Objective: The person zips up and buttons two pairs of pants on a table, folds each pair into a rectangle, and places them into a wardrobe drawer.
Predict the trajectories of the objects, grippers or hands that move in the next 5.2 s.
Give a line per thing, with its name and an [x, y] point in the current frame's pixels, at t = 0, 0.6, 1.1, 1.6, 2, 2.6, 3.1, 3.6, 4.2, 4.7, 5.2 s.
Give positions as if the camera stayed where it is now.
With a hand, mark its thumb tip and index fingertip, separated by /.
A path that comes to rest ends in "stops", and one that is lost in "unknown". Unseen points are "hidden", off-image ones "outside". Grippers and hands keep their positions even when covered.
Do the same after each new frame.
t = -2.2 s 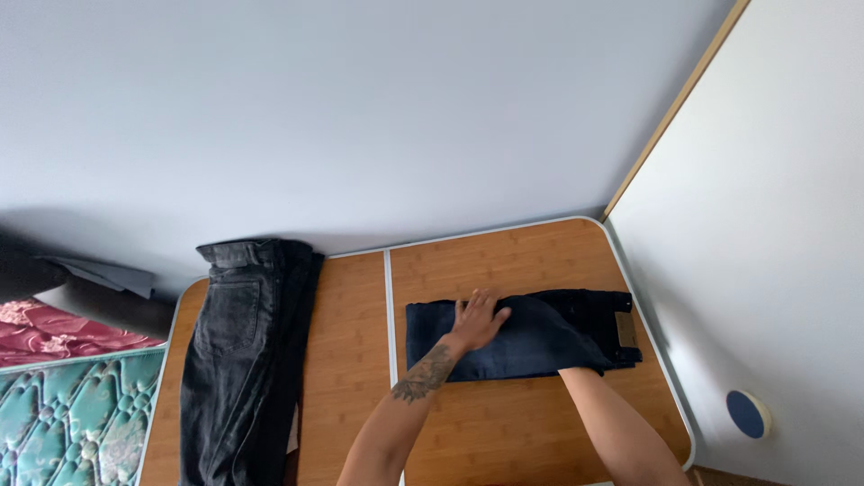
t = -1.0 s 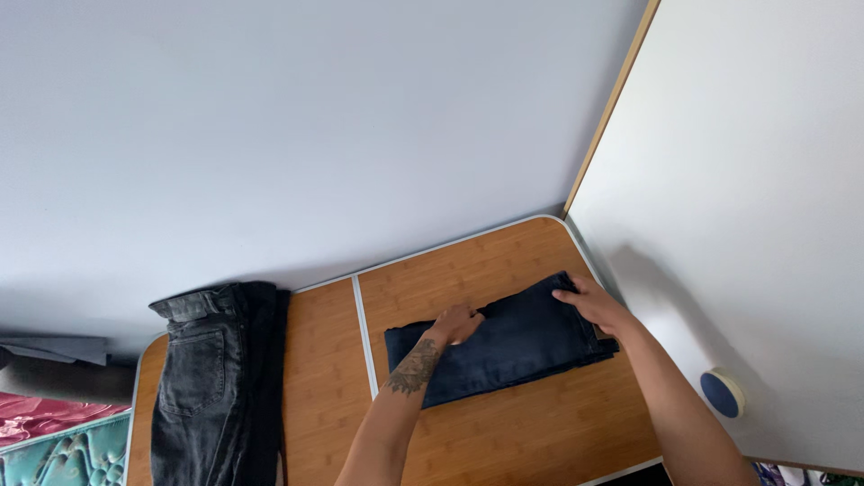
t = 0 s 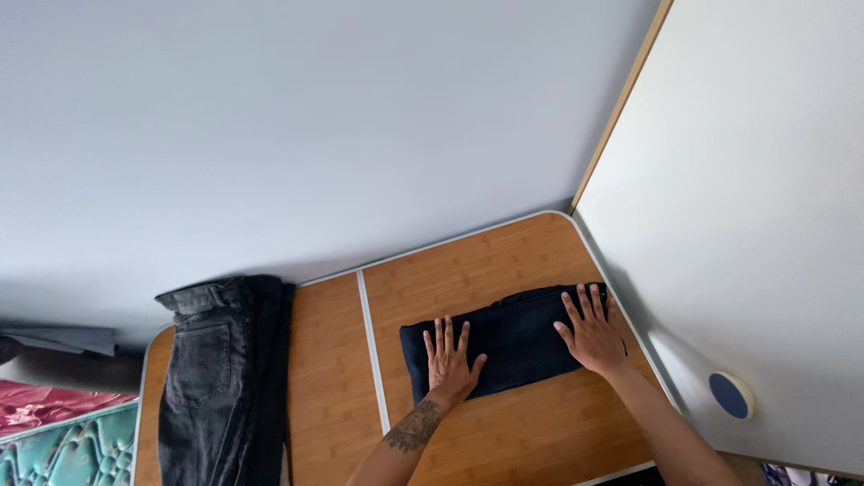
dark navy jeans: [510, 343] [443, 349] [423, 349] [426, 349] [414, 335] [434, 330] [441, 334] stops
left hand: [485, 355]/[465, 322] [407, 362]/[389, 333] [369, 371]/[337, 350] [354, 378]/[336, 374] [345, 344]/[319, 325] [414, 326]/[395, 308] [482, 342]/[474, 336] [471, 371]/[456, 325] [440, 348]/[419, 314] [439, 346]/[417, 313] [411, 342]/[378, 332]
right hand: [557, 326]/[565, 294] [484, 327]/[492, 295] [444, 346]/[441, 307] [420, 383]/[402, 326] [388, 371]/[386, 315] [454, 348]/[468, 307] [460, 367]/[473, 322] [471, 313]/[472, 299] [451, 335]/[457, 301] stops

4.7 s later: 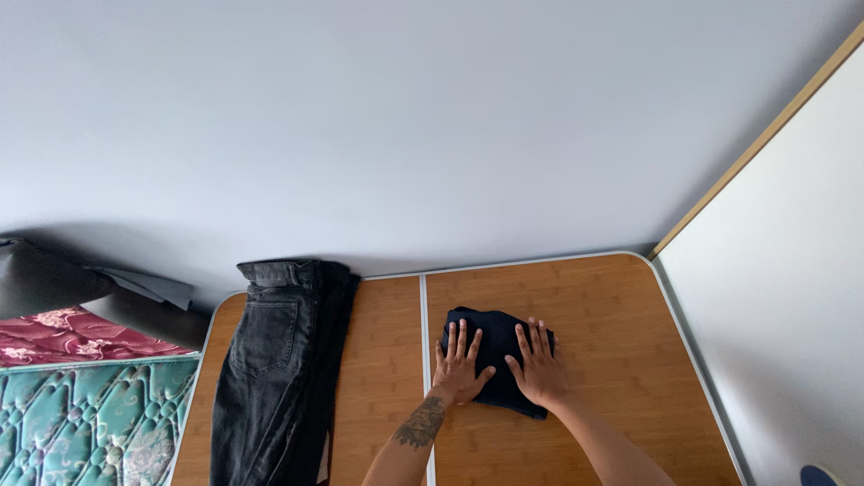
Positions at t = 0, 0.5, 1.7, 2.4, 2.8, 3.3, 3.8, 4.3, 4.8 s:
dark navy jeans: [495, 358] [496, 362] [494, 348] [508, 343] [536, 314] [597, 420] outside outside outside
left hand: [496, 368]/[479, 330] [463, 356]/[432, 339] [475, 352]/[436, 346] [489, 336]/[476, 337] [505, 294]/[492, 294] [574, 384]/[554, 369] outside outside outside
right hand: [507, 359]/[520, 326] [506, 360]/[519, 327] [507, 344]/[530, 345] [524, 343]/[538, 332] [558, 326]/[577, 312] [619, 446]/[643, 441] outside outside outside

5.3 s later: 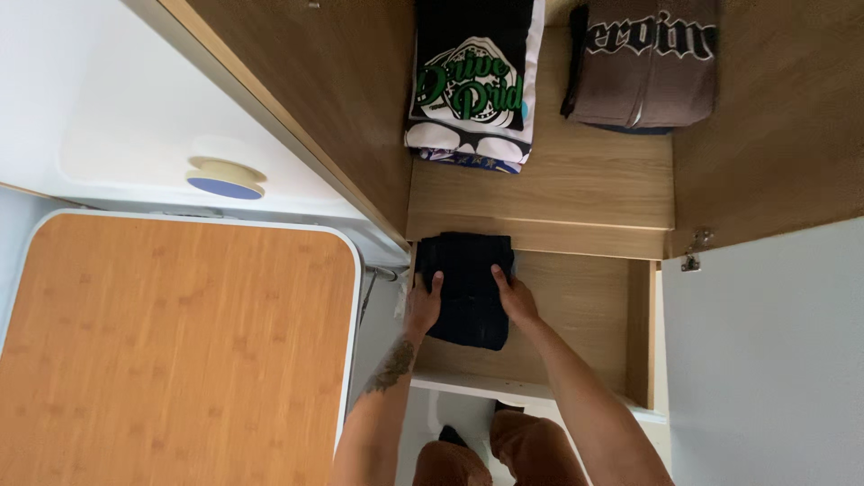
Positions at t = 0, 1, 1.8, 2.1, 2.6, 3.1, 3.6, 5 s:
dark navy jeans: [467, 289] [469, 314] [468, 302] [464, 301] [461, 306] [407, 321] stops
left hand: [440, 275]/[420, 271] [461, 294]/[448, 260] [459, 337]/[431, 308] [459, 354]/[420, 311] [448, 349]/[442, 298] [429, 352]/[419, 298] [396, 408]/[383, 349] outside
right hand: [494, 268]/[500, 279] [466, 304]/[479, 268] [485, 300]/[512, 300] [487, 281]/[505, 284] [470, 295]/[498, 268] [467, 324]/[485, 288] [460, 378]/[468, 325] outside

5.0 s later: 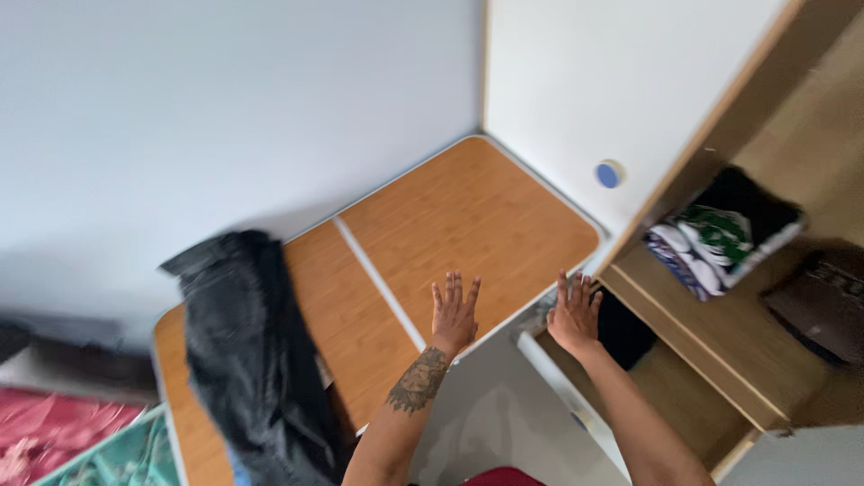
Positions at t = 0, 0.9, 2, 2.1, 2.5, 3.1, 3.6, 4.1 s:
faded black jeans: [250, 364] [250, 364] [268, 334] [265, 337] [257, 347] [259, 333] [253, 283] [369, 224]
left hand: [475, 323]/[476, 278] [315, 347]/[300, 307] [283, 316]/[269, 311] [273, 313]/[264, 310] [203, 287]/[177, 295] [171, 285]/[176, 270] [115, 263]/[119, 240] [212, 212]/[221, 207]
right hand: [553, 309]/[565, 271] [377, 291]/[369, 253] [261, 268]/[266, 261] [254, 270]/[263, 267] [223, 309]/[217, 303] [283, 240]/[285, 239] [316, 165]/[305, 176] [448, 102]/[451, 123]

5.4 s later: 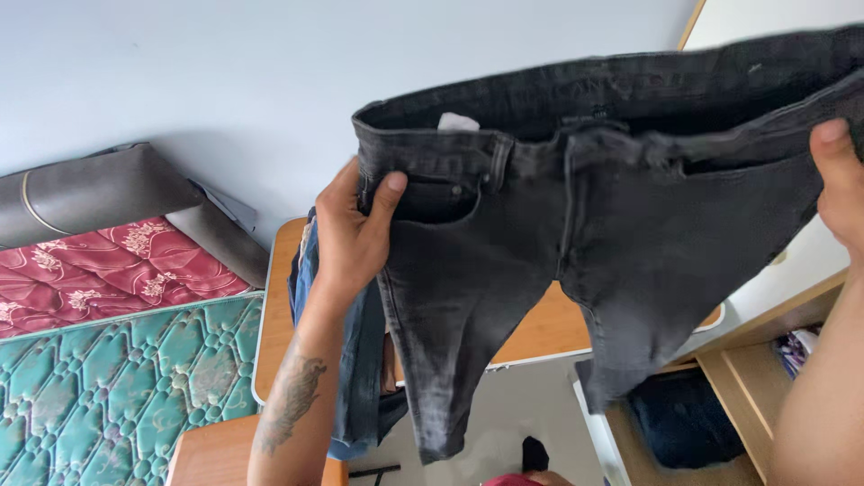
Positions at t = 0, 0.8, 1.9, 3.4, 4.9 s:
faded black jeans: [560, 250] [562, 211] [531, 241] stops
left hand: [403, 170]/[391, 169] [458, 130]/[443, 133] [523, 245]/[508, 218] [529, 239]/[514, 222] [514, 202]/[509, 208]
right hand: [819, 121]/[797, 111] [665, 124]/[690, 149] [522, 212]/[528, 212] [521, 195]/[523, 193] [520, 202]/[524, 204]

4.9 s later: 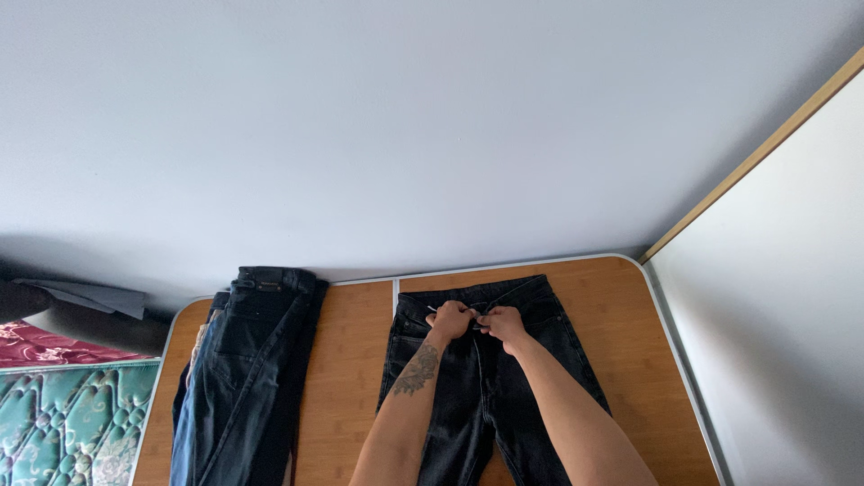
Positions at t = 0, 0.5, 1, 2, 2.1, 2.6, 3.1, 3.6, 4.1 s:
right hand: [478, 319]/[483, 323] [485, 314]/[483, 323] [479, 314]/[481, 325] [480, 300]/[482, 324] [478, 304]/[483, 326] [475, 319]/[483, 329] [480, 319]/[488, 330] [485, 317]/[481, 325] [477, 319]/[479, 326]

